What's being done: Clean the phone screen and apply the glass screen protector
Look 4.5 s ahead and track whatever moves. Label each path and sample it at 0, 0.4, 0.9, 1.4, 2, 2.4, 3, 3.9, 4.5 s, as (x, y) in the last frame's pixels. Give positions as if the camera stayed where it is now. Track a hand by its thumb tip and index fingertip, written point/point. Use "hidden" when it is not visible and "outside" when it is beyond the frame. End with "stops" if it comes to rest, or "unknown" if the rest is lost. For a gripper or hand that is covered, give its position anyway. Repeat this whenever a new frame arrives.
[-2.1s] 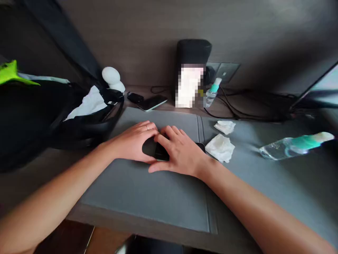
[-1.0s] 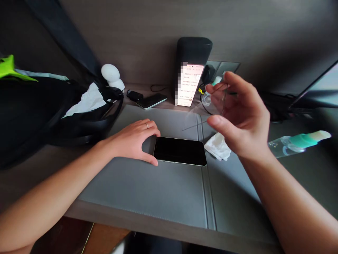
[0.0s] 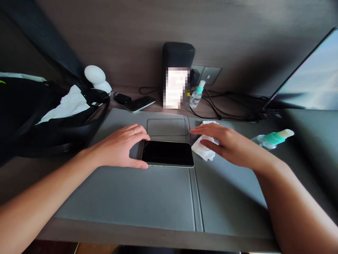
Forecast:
larger white tissue: (204, 148) (204, 143) (194, 152) (192, 156) (190, 159) (187, 161) (185, 163) (145, 149) (152, 162)
left hand: (147, 163)/(148, 142) (149, 167)/(149, 141) (151, 161)/(154, 139) (150, 156)/(153, 140) (148, 152)/(154, 132) (148, 154)/(154, 135) (147, 164)/(153, 141) (144, 176)/(154, 135) (146, 166)/(154, 142)
right hand: (202, 139)/(191, 133) (205, 136)/(205, 136) (193, 145)/(191, 150) (200, 150)/(193, 154) (192, 157)/(188, 160) (196, 175)/(184, 164) (191, 176)/(181, 163) (150, 162)/(142, 150) (162, 176)/(148, 163)

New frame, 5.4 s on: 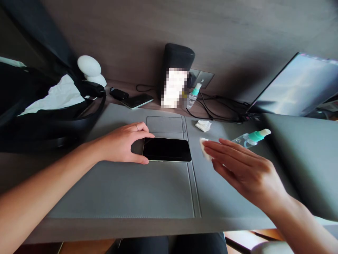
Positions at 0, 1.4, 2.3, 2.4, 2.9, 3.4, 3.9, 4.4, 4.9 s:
left hand: (148, 161)/(154, 140) (148, 162)/(156, 137) (137, 124)/(142, 112) (133, 123)/(140, 113) (139, 128)/(143, 116) (138, 123)/(142, 123) (154, 148)/(159, 143) (158, 142)/(156, 135) (159, 143)/(156, 135)
right hand: (211, 160)/(198, 149) (179, 127)/(178, 115) (181, 132)/(182, 115) (181, 132)/(181, 117) (187, 122)/(183, 114) (187, 120)/(184, 115) (171, 153)/(165, 144) (168, 145)/(165, 144) (164, 147)/(160, 146)

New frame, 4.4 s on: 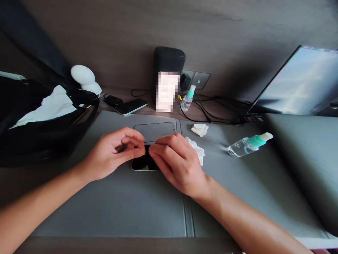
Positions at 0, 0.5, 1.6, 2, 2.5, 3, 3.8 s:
clear glass screen protector: (154, 132) (154, 132) (155, 132) (155, 131) (157, 130) (162, 131) (151, 142)
left hand: (144, 150)/(143, 142) (145, 151)/(143, 142) (134, 132)/(135, 124) (130, 134)/(134, 127) (133, 139)/(137, 128) (144, 148)/(144, 122) (125, 144)/(131, 144)
right hand: (153, 154)/(150, 153) (150, 155)/(145, 155) (181, 148)/(189, 156) (178, 136)/(179, 139) (177, 131)/(179, 135) (188, 131)/(188, 133) (166, 163)/(163, 139)

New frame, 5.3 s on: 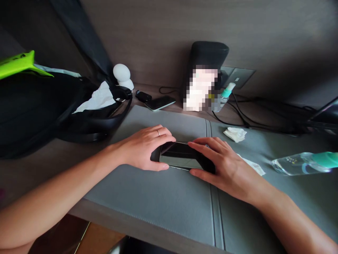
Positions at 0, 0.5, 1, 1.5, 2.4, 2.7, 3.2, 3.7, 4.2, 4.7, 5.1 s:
right hand: (192, 169)/(187, 145) (193, 173)/(188, 148) (195, 174)/(188, 149) (203, 175)/(192, 149) (204, 174)/(193, 155) (253, 151)/(236, 138) (206, 180)/(200, 148) (229, 157)/(226, 149) (208, 169)/(201, 154) (214, 162)/(197, 161) (255, 162)/(249, 159)

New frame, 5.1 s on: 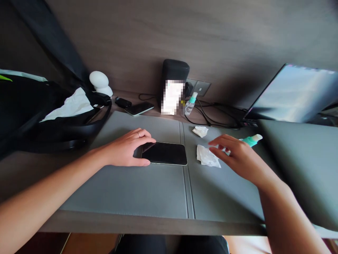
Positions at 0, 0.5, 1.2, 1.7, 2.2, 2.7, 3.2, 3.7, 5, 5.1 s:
larger white tissue: (208, 157) (205, 157) (194, 164) (159, 148) (165, 150) (179, 153) (166, 153) (160, 153) (169, 151) (157, 150)
left hand: (148, 161)/(156, 144) (148, 160)/(155, 141) (153, 163)/(161, 144) (149, 146)/(157, 144) (154, 150)/(158, 147) (149, 164)/(152, 148) (146, 161)/(150, 147) (145, 161)/(154, 138) (145, 160)/(152, 142) (146, 161)/(152, 142)
right hand: (210, 148)/(209, 147) (201, 160)/(198, 157) (202, 154)/(202, 147) (160, 147)/(164, 139) (168, 149)/(170, 148) (183, 160)/(179, 159) (177, 160)/(169, 161) (166, 157)/(161, 158) (172, 155)/(167, 157) (160, 153)/(158, 158)

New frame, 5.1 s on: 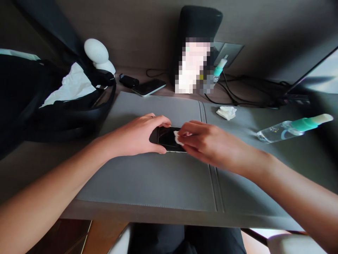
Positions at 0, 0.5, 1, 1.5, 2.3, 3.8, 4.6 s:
larger white tissue: (178, 138) (208, 133) (204, 141) (210, 140) (204, 139) (199, 145) (206, 144)
left hand: (164, 149)/(170, 127) (163, 149)/(170, 127) (165, 150)/(169, 127) (166, 150)/(170, 127) (165, 150)/(173, 127) (161, 132)/(169, 128) (165, 149)/(172, 128)
right hand: (182, 141)/(178, 146) (214, 138)/(205, 140) (212, 146)/(204, 150) (214, 147)/(206, 147) (211, 148)/(202, 146) (209, 159)/(200, 151) (212, 156)/(204, 152)

